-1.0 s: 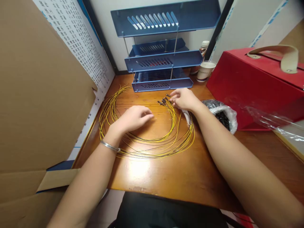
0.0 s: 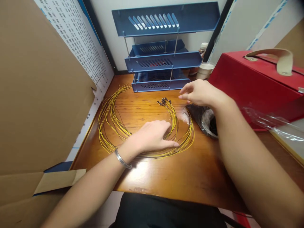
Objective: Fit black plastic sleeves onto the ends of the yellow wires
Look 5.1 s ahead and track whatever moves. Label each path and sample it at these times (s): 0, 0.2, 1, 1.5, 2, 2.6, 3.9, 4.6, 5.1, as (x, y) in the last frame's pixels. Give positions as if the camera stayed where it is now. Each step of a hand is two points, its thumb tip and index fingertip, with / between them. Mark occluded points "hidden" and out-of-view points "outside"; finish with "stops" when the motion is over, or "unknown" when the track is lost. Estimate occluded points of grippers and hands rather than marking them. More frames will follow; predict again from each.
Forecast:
yellow wire with bare metal terminal: hidden hidden hidden hidden (190, 119) (190, 119) (187, 120) (185, 122) (184, 122)
left hand: (180, 145)/(166, 136) (177, 142)/(167, 135) (184, 142)/(171, 132) (182, 140)/(178, 130) (181, 139)/(178, 130) (179, 138)/(177, 130) (178, 126)/(172, 124) (170, 116)/(167, 122) (171, 116)/(168, 122)
right hand: (180, 98)/(179, 97) (189, 114)/(185, 115) (192, 123)/(191, 123) (189, 121)/(189, 120) (192, 106)/(188, 107) (183, 108)/(185, 111) (179, 111)/(173, 108) (183, 114)/(178, 116) (183, 115)/(180, 119)

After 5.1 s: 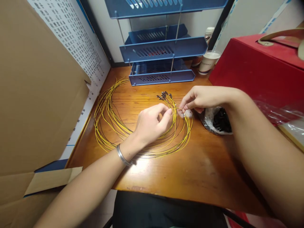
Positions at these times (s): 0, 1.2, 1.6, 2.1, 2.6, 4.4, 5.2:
right hand: (184, 110)/(180, 114) (184, 117)/(182, 116) (178, 117)/(186, 119) (186, 115)/(187, 119) (187, 118)/(183, 118) unknown

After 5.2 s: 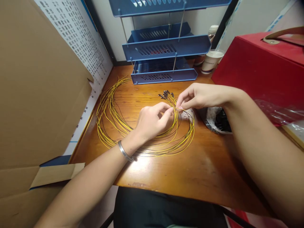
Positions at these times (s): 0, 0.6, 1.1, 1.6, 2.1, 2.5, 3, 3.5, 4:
yellow wire with bare metal terminal: (190, 115) (190, 114) (190, 114) (194, 114) (201, 117) (204, 118) (203, 118) (195, 117) (188, 115)
left hand: (173, 110)/(172, 114) (171, 109)/(172, 112) (171, 108)/(170, 112) (171, 111)/(169, 113) (167, 108)/(165, 111) (167, 108)/(165, 111) (167, 108)/(166, 110) (172, 106)/(170, 109) (173, 109)/(174, 108)
right hand: (177, 111)/(178, 112) (175, 108)/(175, 113) (176, 110)/(177, 111) (179, 105)/(181, 107) (189, 110)/(194, 114) (195, 111)/(200, 114) (190, 112)/(195, 118) unknown

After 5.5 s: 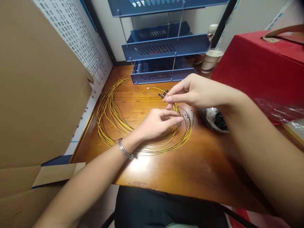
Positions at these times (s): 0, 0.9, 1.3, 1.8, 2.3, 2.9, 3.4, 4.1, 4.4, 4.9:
yellow wire with bare metal terminal: (178, 109) (174, 111) (175, 111) (175, 111) (177, 101) (189, 107) (197, 111) (196, 112) (194, 115) (191, 111)
left hand: (184, 119)/(183, 121) (178, 111)/(177, 119) (179, 112)/(177, 120) (178, 113)/(177, 120) (182, 123)/(178, 132) (181, 125)/(174, 133) (181, 125)/(178, 130) (123, 120)/(119, 119) (127, 121)/(116, 121) (116, 125)/(113, 120)
right hand: (163, 101)/(165, 107) (191, 114)/(179, 105) (176, 112)/(167, 102) (173, 110)/(173, 111) (168, 95)/(173, 95) (168, 87)/(176, 87) (176, 87)/(180, 87) (182, 83)/(187, 85) (181, 87)/(187, 88) (194, 89)/(197, 91)

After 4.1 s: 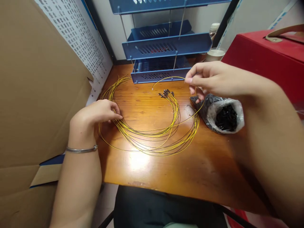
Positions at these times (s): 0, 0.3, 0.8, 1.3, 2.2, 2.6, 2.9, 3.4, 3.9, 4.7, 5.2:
yellow wire with bare metal terminal: (197, 111) (195, 115) (192, 111) (193, 106) (172, 103) (174, 104) (186, 109) (187, 119) (190, 122) (188, 111) (177, 108)
left hand: (123, 120)/(119, 118) (126, 121)/(115, 120) (116, 125)/(112, 119) (116, 124)/(112, 118) (170, 111)/(164, 110) (157, 103)/(152, 95) (154, 104)/(147, 91) (177, 130)/(159, 134) (174, 131)/(156, 133) (177, 120)/(172, 117) (185, 128)/(188, 123)
right hand: (183, 82)/(188, 84) (182, 87)/(188, 87) (195, 89)/(198, 91) (237, 73)/(239, 75) (165, 91)/(166, 94) (164, 100)/(167, 96) (178, 112)/(186, 114) (170, 105)/(179, 107) (172, 106)/(180, 108) (167, 85)/(169, 87) (149, 90)/(149, 85)

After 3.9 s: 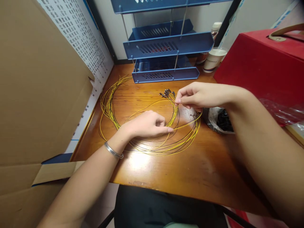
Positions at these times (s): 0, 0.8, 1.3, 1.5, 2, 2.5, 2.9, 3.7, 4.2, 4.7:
yellow wire with bare metal terminal: (191, 122) (189, 111) (179, 108) (178, 111) (171, 102) (165, 98) (170, 103) (168, 105) (168, 106) (172, 106)
left hand: (175, 131)/(157, 133) (178, 120)/(173, 117) (186, 128)/(189, 123) (186, 129)/(182, 135) (175, 105)/(171, 113) (171, 96)/(169, 103) (160, 95)/(159, 104) (139, 96)/(138, 96) (164, 130)/(159, 134) (166, 131)/(157, 138)
right hand: (173, 106)/(182, 108) (168, 85)/(170, 87) (150, 90)/(150, 84) (147, 92)/(148, 81) (173, 93)/(176, 77) (160, 112)/(163, 113) (167, 112)/(172, 116) (166, 126)/(175, 127) (168, 126)/(178, 128) (171, 122)/(185, 126)

